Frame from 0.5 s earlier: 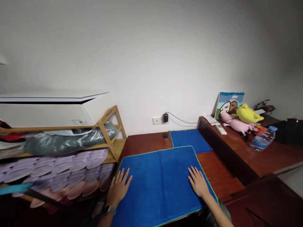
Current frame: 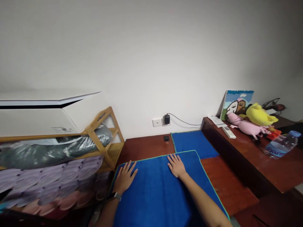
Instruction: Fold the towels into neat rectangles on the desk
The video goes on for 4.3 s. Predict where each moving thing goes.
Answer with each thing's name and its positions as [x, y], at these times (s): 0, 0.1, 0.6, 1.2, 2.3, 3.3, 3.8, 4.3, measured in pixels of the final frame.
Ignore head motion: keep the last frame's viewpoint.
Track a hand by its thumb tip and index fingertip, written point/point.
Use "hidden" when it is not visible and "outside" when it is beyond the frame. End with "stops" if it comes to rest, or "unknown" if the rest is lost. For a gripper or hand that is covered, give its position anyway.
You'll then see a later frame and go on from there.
left hand: [136, 170]/[135, 162] [134, 171]/[134, 162] [146, 167]/[147, 159] [128, 172]/[128, 164] [157, 178]/[158, 168] unknown
right hand: [169, 163]/[168, 156] [175, 161]/[175, 154] [179, 158]/[179, 151] [193, 156]/[193, 150] [169, 176]/[168, 165] [188, 197]/[187, 184] [191, 212]/[188, 194] [217, 181]/[212, 178]

